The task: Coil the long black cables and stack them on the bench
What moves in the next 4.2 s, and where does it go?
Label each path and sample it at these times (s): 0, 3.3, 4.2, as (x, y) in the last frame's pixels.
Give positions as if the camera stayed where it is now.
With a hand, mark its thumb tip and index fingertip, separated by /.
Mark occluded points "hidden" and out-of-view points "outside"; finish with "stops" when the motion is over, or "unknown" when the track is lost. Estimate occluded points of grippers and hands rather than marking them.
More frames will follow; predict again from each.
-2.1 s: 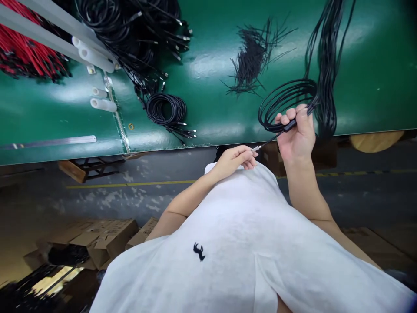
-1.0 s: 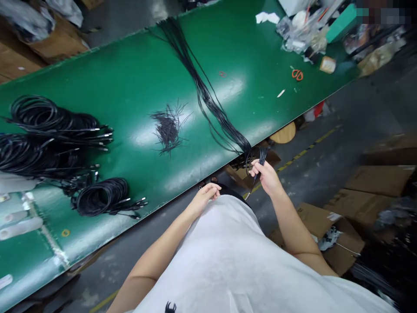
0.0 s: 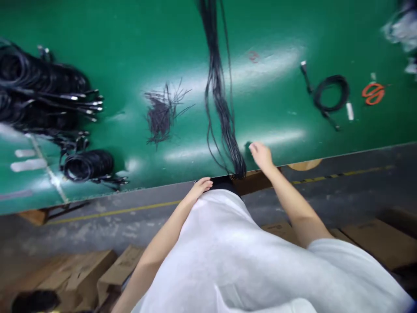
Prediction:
black cable with connectors: hidden (141, 231) (161, 214)
left hand: (215, 180)/(213, 179) (139, 239)/(140, 237) (134, 251)/(140, 241)

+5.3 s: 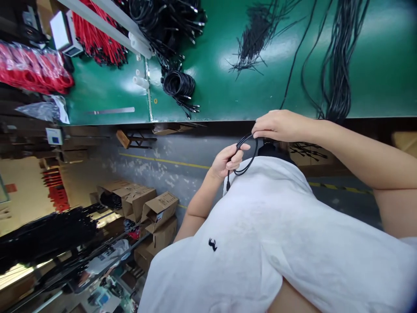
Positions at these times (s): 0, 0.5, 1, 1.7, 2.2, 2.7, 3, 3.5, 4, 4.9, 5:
black cable with connectors: (245, 154) (221, 146) (241, 148) (233, 150) (210, 146) (238, 154) (210, 146) (243, 149) (211, 147) stops
left hand: (237, 143)/(247, 146) (201, 140)/(211, 136) (236, 150)/(243, 158) (227, 145)/(232, 150) (204, 139)/(213, 137) (219, 149)/(225, 161) (200, 140)/(207, 136) (241, 151)/(247, 158) (214, 137)/(220, 138) (201, 137)/(208, 139) (214, 137)/(219, 142)
right hand: (252, 134)/(251, 138) (303, 114)/(306, 116) (255, 133)/(258, 137) (256, 123)/(256, 128) (279, 151)/(279, 153) (276, 116)/(278, 119) (291, 137)/(292, 139) (258, 129)/(265, 132) (278, 154)/(278, 155) (277, 140)/(278, 138) (269, 150)/(273, 150)

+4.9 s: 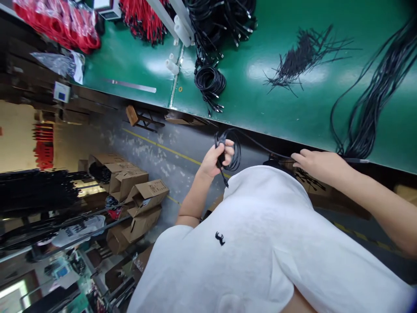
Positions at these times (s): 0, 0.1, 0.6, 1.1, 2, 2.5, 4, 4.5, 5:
black cable with connectors: (229, 152) (231, 151) (251, 161) (258, 159) (254, 143) (268, 165) (260, 134) (281, 121) (268, 137)
black twist tie: hidden hidden hidden hidden hidden hidden (327, 67) (287, 147) (270, 139)
left hand: (224, 139)/(230, 143) (238, 143)/(240, 149) (257, 166)/(260, 172) (260, 170)/(259, 174) (260, 150)/(256, 157) (274, 157)/(271, 169) (262, 131)/(255, 142) (278, 118)/(283, 135) (268, 139)/(268, 135)
right hand: (294, 163)/(295, 160) (286, 170)/(289, 171) (270, 165)/(271, 164) (254, 150)/(252, 152) (253, 142)/(258, 152) (266, 150)/(260, 154) (329, 69)/(337, 72) (293, 144)/(290, 148) (268, 142)/(268, 148)

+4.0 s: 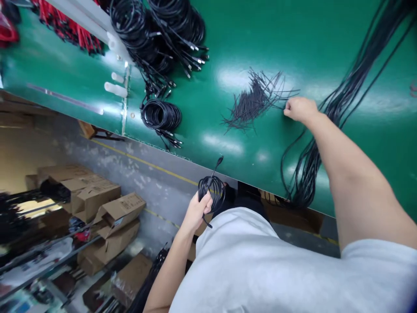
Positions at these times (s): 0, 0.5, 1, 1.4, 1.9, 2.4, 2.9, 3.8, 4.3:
black cable with connectors: (212, 192) (228, 188) (219, 196) (210, 208) (205, 227) (207, 217) (208, 228) stops
black twist tie: (281, 107) (239, 203) (222, 197) (213, 202) (201, 208) (201, 210) (201, 212) (199, 216) (203, 214)
left hand: (211, 193)/(208, 198) (223, 189)/(232, 198) (217, 204)/(220, 191) (213, 210)/(216, 195) (201, 221)/(211, 209) (207, 214)/(212, 196) (204, 218)/(207, 213) (198, 217)/(201, 217) (204, 218)/(204, 220)
right hand: (282, 110)/(290, 113) (243, 202)/(243, 201) (219, 202)/(221, 205) (213, 214)/(214, 211) (208, 217)/(206, 209) (211, 207)/(213, 203) (209, 217)/(207, 212) (206, 223)/(205, 213) (205, 216)/(207, 209)

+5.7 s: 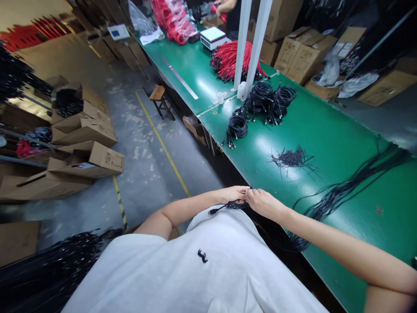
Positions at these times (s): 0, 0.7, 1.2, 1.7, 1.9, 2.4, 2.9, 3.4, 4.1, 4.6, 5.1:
black cable with connectors: (237, 203) (250, 201) (265, 170) (281, 188) (273, 178) (290, 178) (279, 178) (279, 177) (264, 160) (255, 124) (239, 124)
left hand: (253, 200)/(248, 196) (258, 197)/(269, 195) (263, 185)/(270, 175) (272, 195)/(274, 182) (264, 189)/(268, 181) (273, 186)/(279, 181) (278, 183)/(278, 187) (272, 194)/(267, 192) (248, 156)/(252, 161) (241, 121)/(243, 121) (225, 126)/(226, 120)
right hand: (250, 197)/(249, 196) (264, 194)/(264, 196) (267, 179)/(267, 182) (275, 178)/(273, 180) (266, 189)/(264, 189) (275, 185)/(274, 184) (280, 184)/(276, 189) (270, 193)/(267, 203) (273, 164)/(266, 167) (256, 162)/(252, 166) (244, 184)/(241, 188)

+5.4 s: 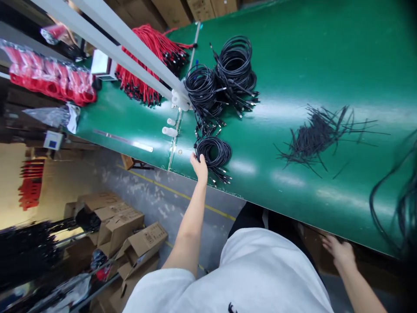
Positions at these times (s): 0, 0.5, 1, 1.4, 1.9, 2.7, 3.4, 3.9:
black cable with connectors: hidden hidden (330, 231) (353, 253) (393, 300) outside outside (252, 291)
left hand: (200, 156)/(193, 152) (283, 237)/(288, 237) (315, 270)/(318, 261) (329, 256)/(331, 248) outside outside outside unknown
right hand: (321, 230)/(326, 232) (350, 228)/(344, 229) (352, 237)/(348, 238) (383, 265)/(373, 267) (399, 312)/(392, 283) unknown

